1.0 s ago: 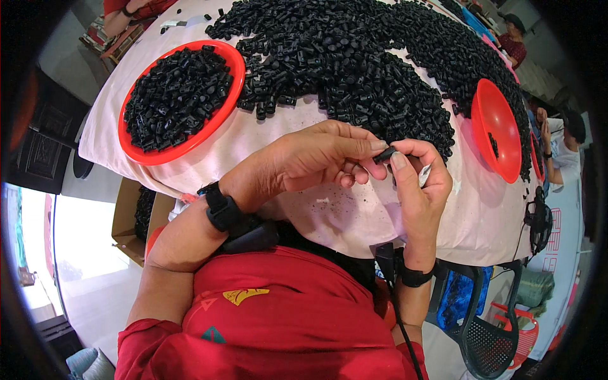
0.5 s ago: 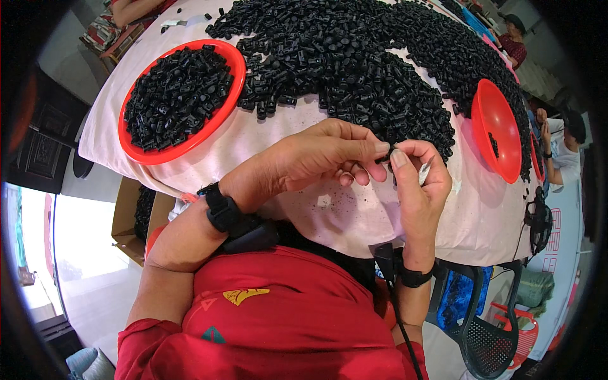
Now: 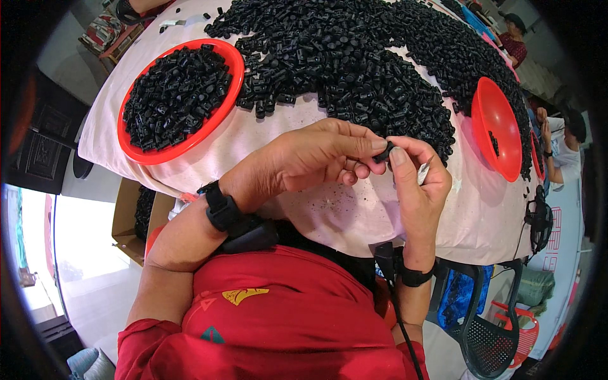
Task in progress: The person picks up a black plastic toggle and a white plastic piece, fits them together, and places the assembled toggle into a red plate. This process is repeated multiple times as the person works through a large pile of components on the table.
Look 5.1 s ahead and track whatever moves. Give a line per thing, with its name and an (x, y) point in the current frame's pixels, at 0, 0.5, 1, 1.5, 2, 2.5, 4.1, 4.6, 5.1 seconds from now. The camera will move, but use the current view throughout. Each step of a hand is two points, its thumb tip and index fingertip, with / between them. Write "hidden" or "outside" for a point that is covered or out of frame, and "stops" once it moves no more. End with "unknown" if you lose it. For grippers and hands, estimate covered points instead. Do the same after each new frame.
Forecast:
black plastic toggle: (384, 153) (383, 150) (385, 151) (387, 150) (381, 152) (387, 140) (384, 153) (385, 152) hidden
small white-handled blade: (424, 172) (404, 170) (399, 168) (401, 165) (413, 170) (419, 169) (398, 168) stops
left hand: (379, 139)/(383, 155) (378, 136)/(384, 150) (379, 142)/(385, 151) (381, 142)/(384, 150) (379, 143)/(382, 149) (382, 142)/(389, 139) (384, 150)/(395, 154) (387, 150)/(397, 154) (309, 71)/(313, 76)
right hand: (396, 153)/(394, 141) (367, 161)/(388, 160) (364, 164)/(391, 169) (364, 163)/(396, 170) (380, 156)/(396, 155) (395, 148)/(394, 150) (368, 164)/(383, 167) (373, 162)/(383, 165) (375, 156)/(384, 168)

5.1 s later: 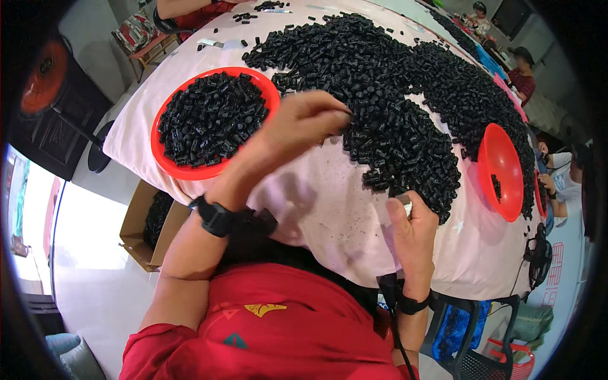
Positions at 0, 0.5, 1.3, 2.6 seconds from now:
small white-handled blade: (407, 206) (398, 196) hidden (380, 190)
left hand: (341, 118)/(342, 122) (221, 105)/(212, 103) (315, 149)/(316, 127) (367, 168)/(369, 153)
right hand: (388, 198)/(395, 208) (389, 193)/(393, 196) (396, 213)/(396, 210) (381, 204)/(389, 188)

